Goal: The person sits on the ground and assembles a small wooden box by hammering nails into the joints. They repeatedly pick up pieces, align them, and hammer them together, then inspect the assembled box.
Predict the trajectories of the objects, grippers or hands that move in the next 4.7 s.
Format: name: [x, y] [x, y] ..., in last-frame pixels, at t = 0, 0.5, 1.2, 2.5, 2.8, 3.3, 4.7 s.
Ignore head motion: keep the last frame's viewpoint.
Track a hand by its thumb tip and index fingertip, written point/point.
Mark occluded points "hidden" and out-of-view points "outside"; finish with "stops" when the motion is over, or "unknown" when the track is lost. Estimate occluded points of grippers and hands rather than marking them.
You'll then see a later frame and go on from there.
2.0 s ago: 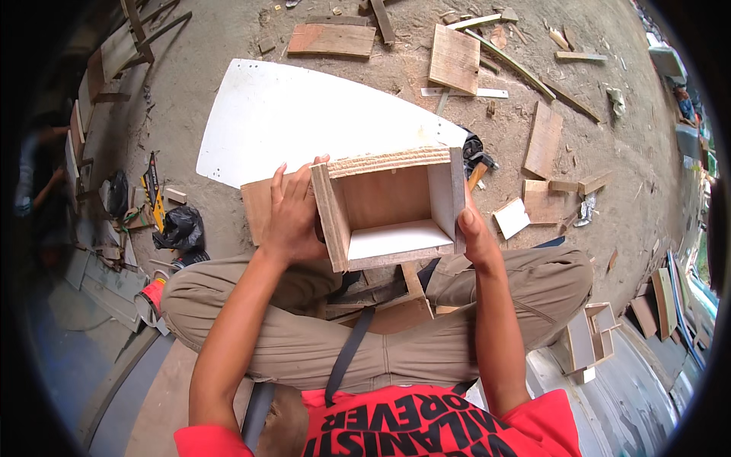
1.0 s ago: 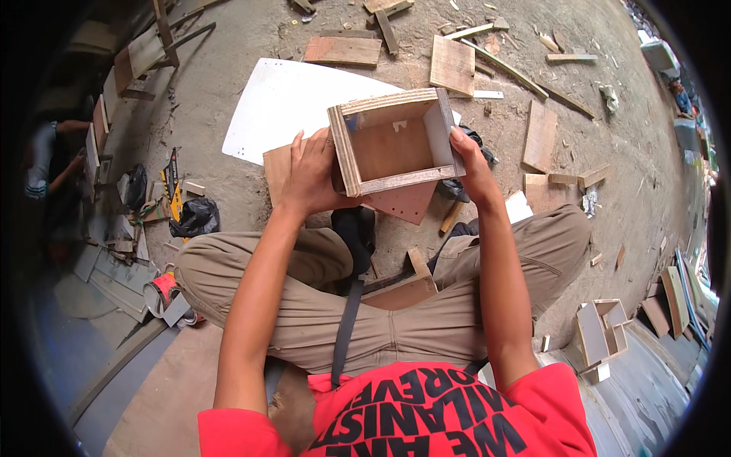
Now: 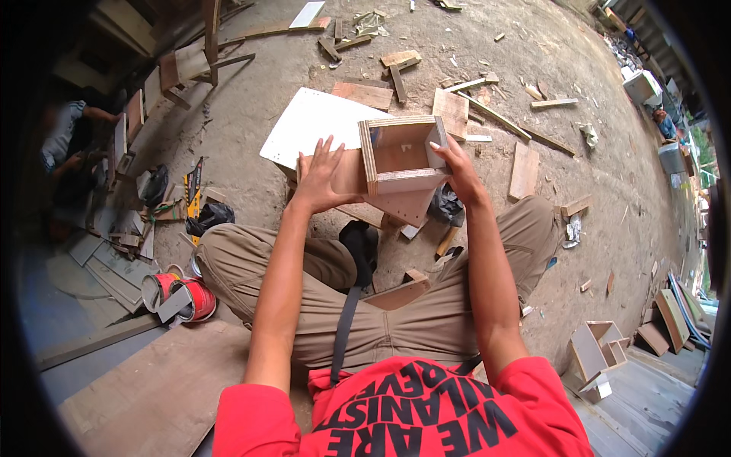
small open plywood box: [403, 157] [400, 153] [381, 169] stops
long plywood plank with blue end: [368, 168] [381, 167] [404, 172] stops
left hand: [359, 191]/[336, 141] [309, 151]/[303, 142] [312, 160]/[344, 157] [330, 157]/[357, 151] [332, 155]/[357, 149] [332, 151]/[358, 146] [331, 157]/[357, 153]
right hand: [436, 145]/[431, 131] [433, 145]/[429, 130] [417, 157]/[417, 139] [417, 152]/[415, 134] [417, 151]/[414, 134] [419, 149]/[410, 141] [418, 154]/[416, 134]

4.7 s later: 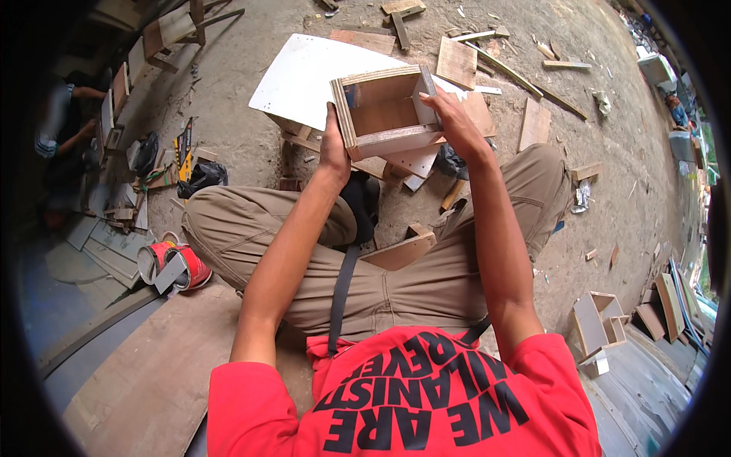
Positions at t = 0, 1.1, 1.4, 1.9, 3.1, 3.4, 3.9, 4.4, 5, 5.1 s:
small open plywood box: [387, 111] [388, 116] [386, 135] [390, 156] [392, 155] [393, 134] [389, 116] [388, 114] [387, 115] [378, 109]
long plywood plank with blue end: [413, 117] [397, 121] [405, 131] [413, 145] [412, 142] [412, 129] [410, 120] [411, 118] [447, 143] [454, 140]
left hand: [326, 102]/[356, 99] [350, 180]/[343, 96] [349, 191]/[347, 122] [353, 174]/[346, 126] [354, 173]/[348, 127] [355, 180]/[344, 111] [356, 174]/[342, 101] [369, 173]/[338, 99] [350, 81]/[340, 129] [338, 69]/[339, 124]
right hand: [425, 98]/[422, 78] [444, 147]/[448, 71] [441, 168]/[437, 86] [440, 163]/[425, 97] [438, 152]/[426, 106] [433, 152]/[426, 95] [427, 154]/[420, 90] [428, 151]/[425, 85] [462, 161]/[442, 125] [476, 160]/[449, 122]

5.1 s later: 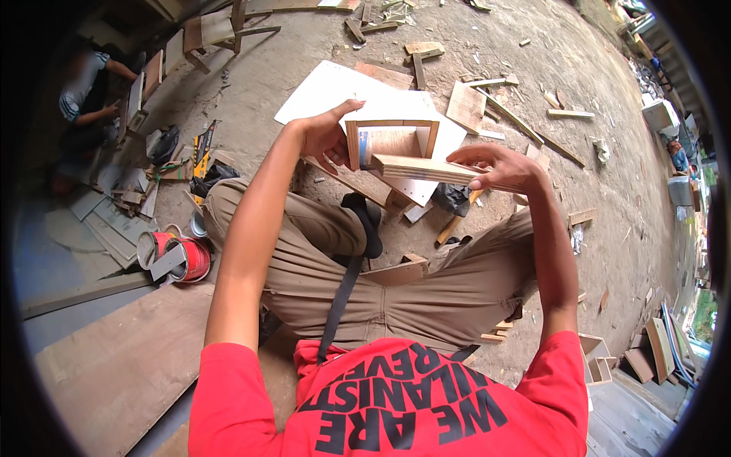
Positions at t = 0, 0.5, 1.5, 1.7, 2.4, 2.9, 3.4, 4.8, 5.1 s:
small open plywood box: [392, 139] [400, 101] [397, 131] stops
long plywood plank with blue end: [455, 173] [486, 110] [451, 128] [450, 129] [447, 129] [440, 127] [438, 126] [461, 124] [451, 127]
left hand: [362, 98]/[354, 148] [385, 100]/[365, 71] [347, 120]/[358, 107] [350, 123]/[359, 109] [357, 125]/[360, 110] [364, 126]/[359, 113] [372, 146]/[345, 89] [363, 118]/[351, 97] [364, 120]/[361, 103]
right hand: [472, 191]/[453, 157] [479, 138]/[500, 97] [448, 157]/[443, 112] [447, 157]/[441, 112] [446, 158]/[436, 113] [440, 156]/[428, 111] [437, 158]/[435, 94] [453, 151]/[441, 108] [446, 156]/[434, 113]

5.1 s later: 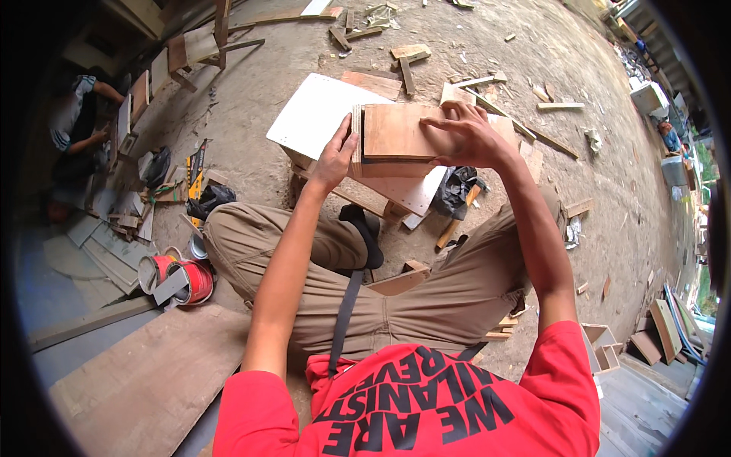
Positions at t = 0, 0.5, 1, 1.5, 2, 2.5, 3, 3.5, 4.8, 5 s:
long plywood plank with blue end: [443, 134] [439, 131] [439, 131] [495, 79] [457, 122] [451, 124] [550, 178] [516, 196] stops
small white square panel: hidden hidden hidden hidden hidden hidden [505, 234] [500, 231] [398, 131] [393, 131]
left hand: [356, 133]/[351, 115] [364, 138]/[351, 118] [367, 141]/[353, 120] [356, 140]/[354, 125] [375, 143]/[356, 118] [377, 147]/[344, 114] [419, 135]/[410, 113] [414, 135]/[405, 124] [386, 161]/[375, 96] [383, 159]/[373, 101]
right hand: [440, 164]/[426, 122] [442, 163]/[425, 121] [445, 160]/[430, 121] [502, 89]/[501, 70] [485, 142]/[472, 133] [473, 136]/[467, 139] [552, 182]/[545, 181] [494, 225]/[518, 240] [395, 110]/[391, 104] [389, 126]/[391, 102]

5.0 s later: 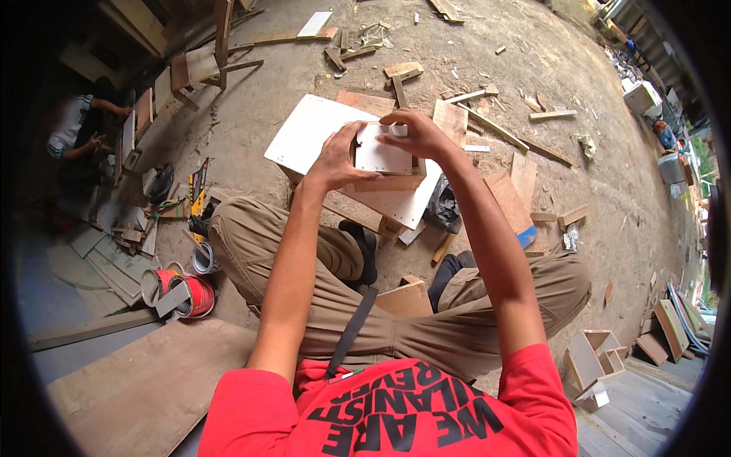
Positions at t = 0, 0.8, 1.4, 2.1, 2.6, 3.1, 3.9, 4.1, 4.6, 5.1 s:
small open plywood box: [386, 155] [395, 156] [399, 158] [393, 159] [389, 159] [391, 159] [389, 158] [389, 158] [380, 152] [366, 157]
small white square panel: [384, 149] [378, 143] [379, 146] [390, 139] [381, 145] [382, 145] [381, 145] [384, 145] [472, 136] [478, 226]
left hand: [377, 176]/[366, 120] [342, 133]/[348, 124] [353, 137]/[351, 124] unknown
right hand: [381, 144]/[383, 121] [396, 169]/[383, 132] [398, 169]/[380, 137] [399, 168]/[386, 131] [392, 173]/[379, 141] [391, 173]/[377, 141] [396, 164]/[397, 106] [394, 172]/[385, 118] [464, 149]/[489, 139] [464, 245]/[492, 232]

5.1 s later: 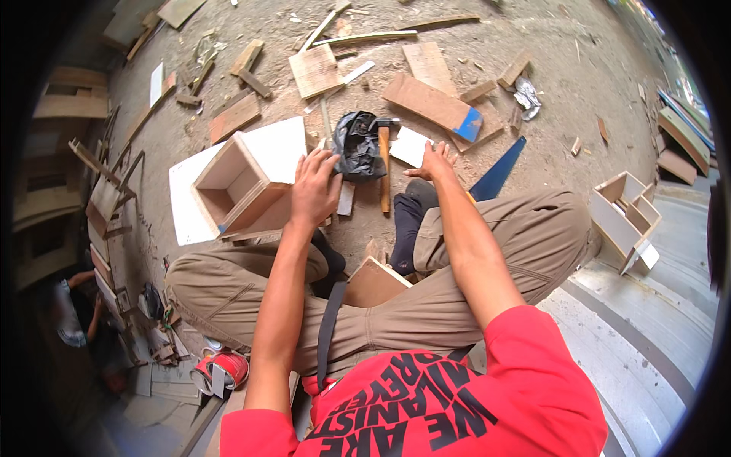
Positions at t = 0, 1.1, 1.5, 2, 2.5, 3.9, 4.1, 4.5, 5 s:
small open plywood box: [241, 186] [241, 186] [239, 182] [225, 161] [218, 174] [238, 170] [239, 161] [225, 164] [225, 161]
long plywood plank with blue end: [433, 106] [415, 72] [406, 52] [359, 28] [290, 58] [244, 132] [251, 132] [246, 154] [246, 154]
left hand: [336, 176]/[337, 159] [333, 172]/[338, 157] [274, 151]/[245, 140] [180, 200]/[190, 178] [184, 232]/[180, 201] [206, 218]/[203, 200] [205, 214]/[207, 196] [191, 220]/[185, 195] [188, 223]/[180, 202]
right hand: [409, 174]/[432, 140] [422, 79]/[424, 83] [443, 46]/[434, 60] [451, 48]/[429, 48] [382, 43]/[367, 49] [316, 84]/[301, 94] [320, 84]/[305, 96] [299, 107]/[294, 121] [303, 106]/[296, 121]

